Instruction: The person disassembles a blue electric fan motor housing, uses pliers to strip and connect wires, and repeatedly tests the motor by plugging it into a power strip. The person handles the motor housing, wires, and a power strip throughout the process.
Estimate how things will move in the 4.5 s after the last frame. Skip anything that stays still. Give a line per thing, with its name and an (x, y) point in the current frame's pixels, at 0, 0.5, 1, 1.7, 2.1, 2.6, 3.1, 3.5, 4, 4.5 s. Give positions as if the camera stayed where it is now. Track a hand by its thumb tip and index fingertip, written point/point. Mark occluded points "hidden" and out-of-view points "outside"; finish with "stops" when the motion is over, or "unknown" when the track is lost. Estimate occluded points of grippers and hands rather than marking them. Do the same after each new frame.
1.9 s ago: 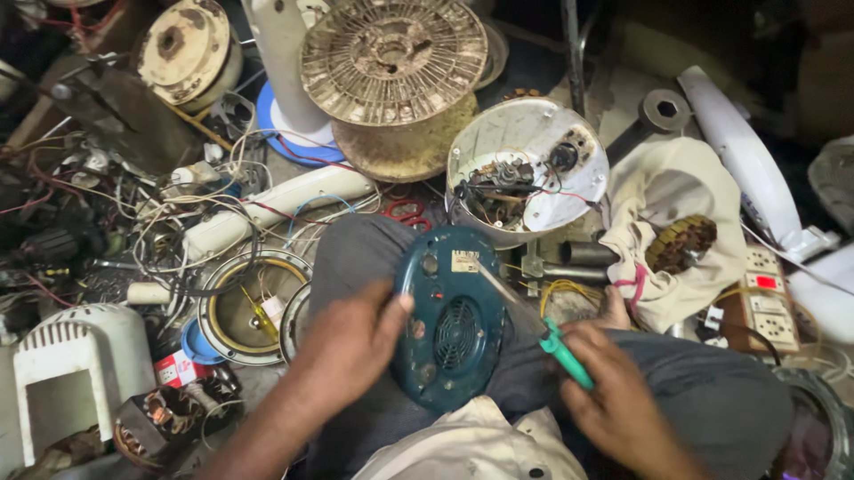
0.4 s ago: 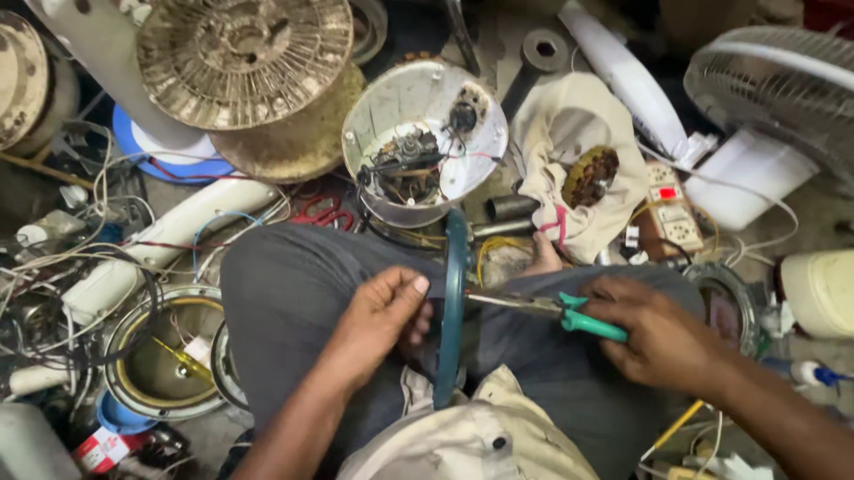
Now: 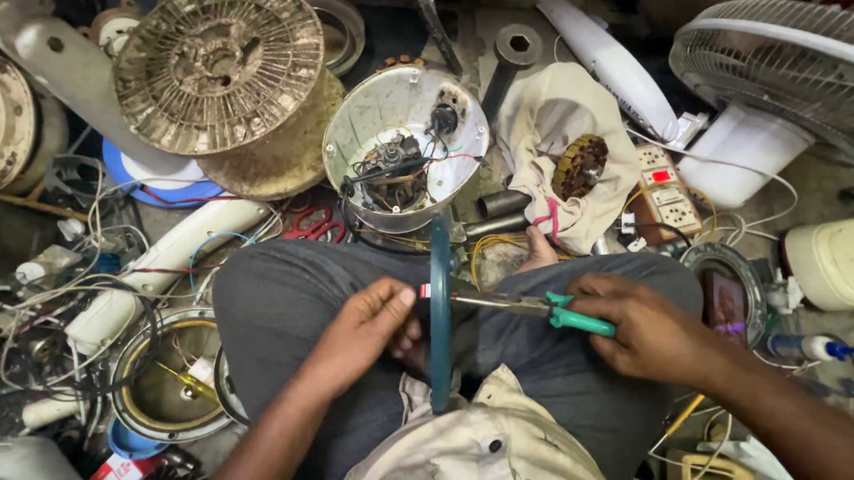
blue round base cover: (440, 313) (443, 318) (456, 313) (446, 309) (443, 315) (442, 323) (417, 305) (406, 276) (477, 155) (426, 55)
green-handled long-nose pliers: (550, 309) (553, 318) (561, 321) (551, 319) (553, 329) (553, 335) (570, 373) (575, 367) hidden hidden
small black switch with red button: (424, 291) (424, 304) (426, 301) (429, 297) (429, 300) (429, 304) (429, 308) (356, 295) (417, 103) (446, 91)
thin red wire: (454, 156) (454, 156) (454, 156) (454, 156) (454, 156) (454, 156) (454, 156) (454, 156) (464, 164) (475, 173)
left hand: (419, 293)/(424, 309) (428, 320)/(424, 302) (429, 308)/(441, 291) (433, 306)/(430, 298) (425, 305)/(423, 308) (425, 315)/(427, 337) (385, 299)/(402, 309) (330, 285)/(339, 253) (394, 206)/(424, 154) (389, 109)/(379, 89)
right hand: (598, 341)/(567, 320) (601, 350)/(568, 330) (609, 353)/(579, 343) (601, 351)/(570, 334) (603, 363)/(565, 337) (603, 371)/(564, 346) (609, 386)/(583, 348) (546, 239)/(519, 220) (558, 131)/(533, 130) (495, 168)/(501, 163)

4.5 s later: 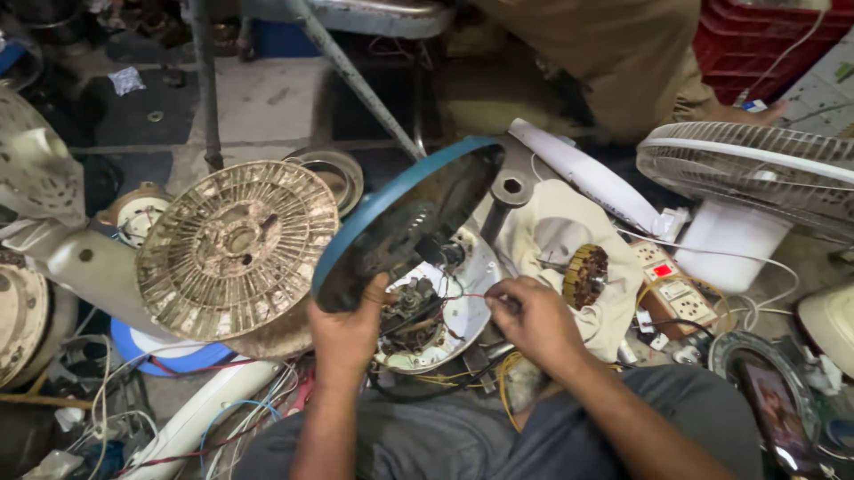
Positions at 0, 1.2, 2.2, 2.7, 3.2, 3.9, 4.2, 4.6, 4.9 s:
blue round base cover: (407, 224) (424, 230) (414, 226) (414, 227) (425, 234) (423, 231) (400, 226) (397, 216) (370, 214)
small black switch with red button: (430, 251) (421, 261) (415, 258) (415, 259) (411, 261) (407, 263) (405, 264) (401, 256) (398, 248)
thin red wire: (467, 296) (443, 290) (441, 290) hidden hidden hidden hidden (446, 326) (446, 326)
left hand: (381, 277)/(369, 257) (396, 278)/(381, 268) (393, 276)/(380, 269) (391, 275)/(380, 269) (393, 286)/(386, 269) (392, 290)/(389, 267) (388, 275)/(377, 266) (386, 268)/(373, 261) (368, 266)/(354, 255)
right hand: (486, 304)/(490, 295) (436, 280)/(441, 273) (434, 276)/(441, 268) (434, 278)/(439, 271) (435, 280)/(439, 272) (429, 284)/(433, 275) (426, 279)/(433, 274) (432, 279)/(436, 271) (470, 272)/(465, 269)

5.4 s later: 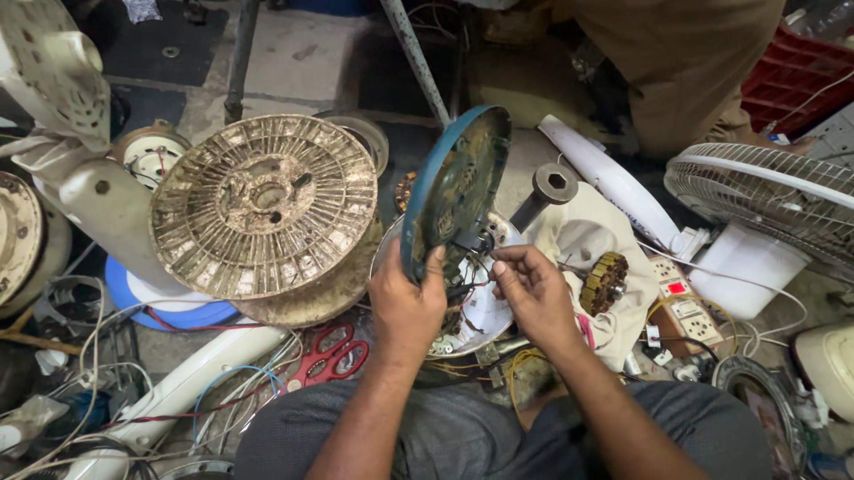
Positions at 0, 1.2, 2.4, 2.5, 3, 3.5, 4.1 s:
blue round base cover: (455, 197) (470, 200) (473, 207) (471, 207) (453, 197) (434, 184) (446, 186)
small black switch with red button: (470, 243) (469, 244) hidden hidden (455, 232) (446, 224) (448, 224)
thin green wire: hidden hidden hidden hidden (488, 261) (500, 247) (465, 272)
left hand: (439, 249)/(425, 240) (442, 257)/(434, 241) (427, 259)/(424, 240) (428, 258)/(424, 239) (421, 247)/(409, 229) (417, 240)/(402, 232) (422, 242)/(408, 226)
right hand: (498, 268)/(494, 258) (482, 264)/(484, 262) (531, 256)/(527, 234) (522, 273)/(517, 254) (527, 245)/(528, 218) (500, 275)/(494, 258) (464, 283)/(471, 269)

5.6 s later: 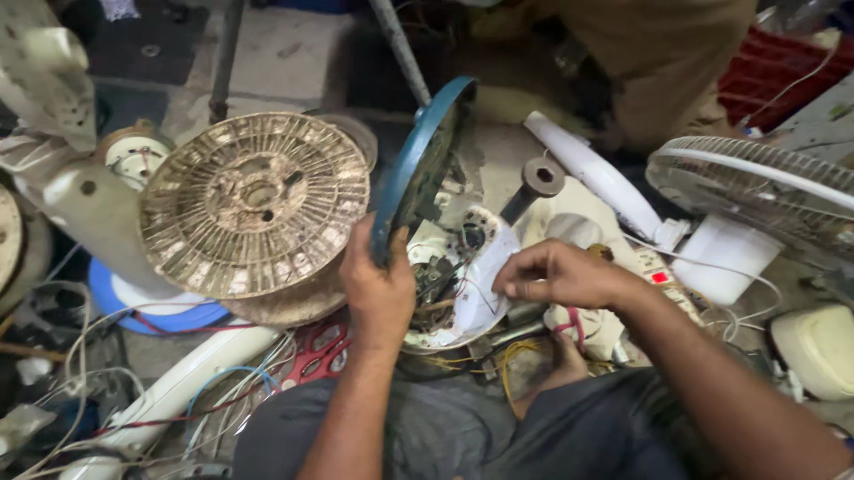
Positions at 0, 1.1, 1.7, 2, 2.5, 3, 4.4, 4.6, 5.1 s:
blue round base cover: (423, 171) (441, 177) (454, 180) (453, 179) (457, 178) (435, 178) stops
small black switch with red button: (428, 212) (445, 218) (456, 223) (451, 221) (452, 223) (437, 225) stops
thin red wire: (478, 291) (478, 320) (495, 291) (494, 292) (490, 287) (497, 285) (456, 283) (459, 278) (458, 276)
left hand: (402, 229)/(386, 214) (415, 233)/(403, 221) (422, 235)/(410, 219) (421, 236)/(407, 214) (423, 234)/(410, 216) (414, 230)/(399, 220) stops
right hand: (509, 293)/(493, 289) (507, 319)/(506, 302) (528, 258)/(515, 244) (542, 254)/(534, 247) (560, 245)/(553, 248) (570, 251)/(564, 240) (467, 288)/(471, 270) (462, 287)/(468, 270) (465, 277)/(475, 267)

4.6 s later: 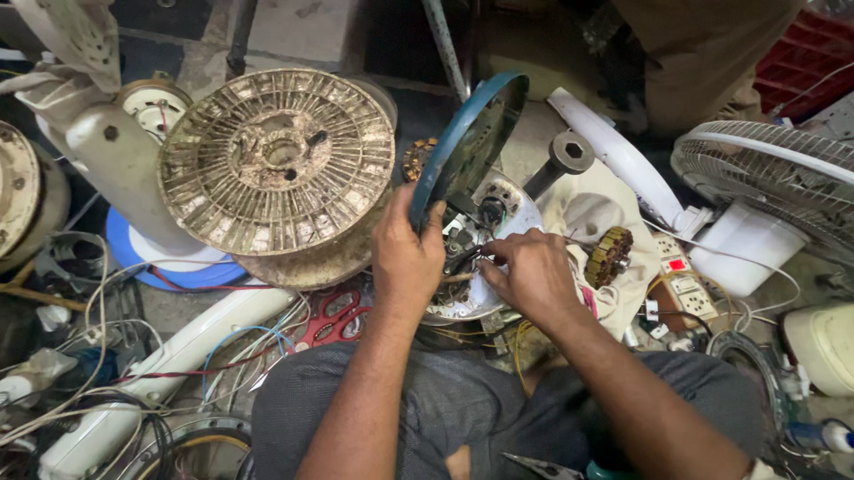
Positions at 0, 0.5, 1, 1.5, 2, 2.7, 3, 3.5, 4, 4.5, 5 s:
blue round base cover: (468, 149) (465, 148) (448, 147) (453, 153) (418, 167) stops
thin red wire: (480, 260) (480, 258) (490, 256) (501, 261) (492, 262) (481, 271) (484, 268) (488, 262) (477, 266) stops
left hand: (440, 204)/(425, 190) (439, 205)/(425, 190) (425, 204)/(393, 190) (429, 210)/(387, 189) (440, 251)/(415, 228) (473, 272)/(473, 268) (477, 276)/(476, 270) (483, 273)/(475, 270) (466, 284)/(461, 279) (469, 284)/(458, 276) (460, 275)/(457, 274)
right hand: (482, 270)/(488, 253) (485, 260)/(495, 251) (501, 267)/(496, 257) (525, 266)/(526, 254) (513, 275)/(511, 265) stops

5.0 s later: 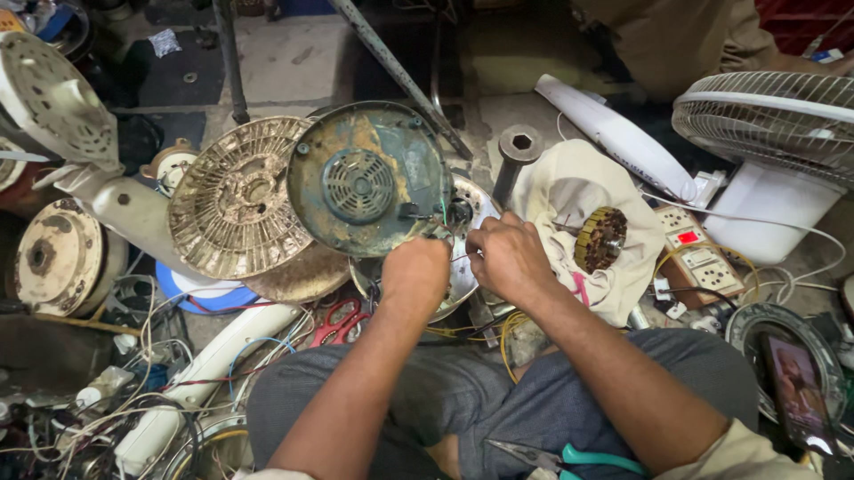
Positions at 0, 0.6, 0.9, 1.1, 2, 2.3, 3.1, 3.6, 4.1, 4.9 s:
small black switch with red button: (408, 211) (408, 211) (408, 211) (408, 211) (408, 211) (408, 211) (409, 207) (392, 199) stops
thin red wire: (459, 257) (468, 258) (469, 260) (468, 260) (486, 257) (482, 258) (466, 249) stops
thin green wire: (444, 211) (444, 211) (444, 211) (444, 211) (444, 211) (444, 211) (440, 206) (419, 199) (416, 199) (423, 195)
left hand: (433, 267)/(434, 266) (447, 261)/(446, 261) (447, 261)/(446, 258) (447, 262)/(447, 260) (441, 274)/(445, 273) (445, 270)/(451, 259) (313, 188)/(272, 172) (317, 192)/(295, 166) (317, 192)/(296, 161) (314, 192)/(289, 158)
right hand: (475, 263)/(474, 252) (477, 263)/(476, 253) (477, 265)/(478, 257) (477, 266)/(477, 257) (517, 210)/(512, 207) (525, 203)/(518, 204) (450, 207)/(451, 208) (430, 202)/(430, 192) (426, 201)/(425, 194) (435, 199)/(441, 194)

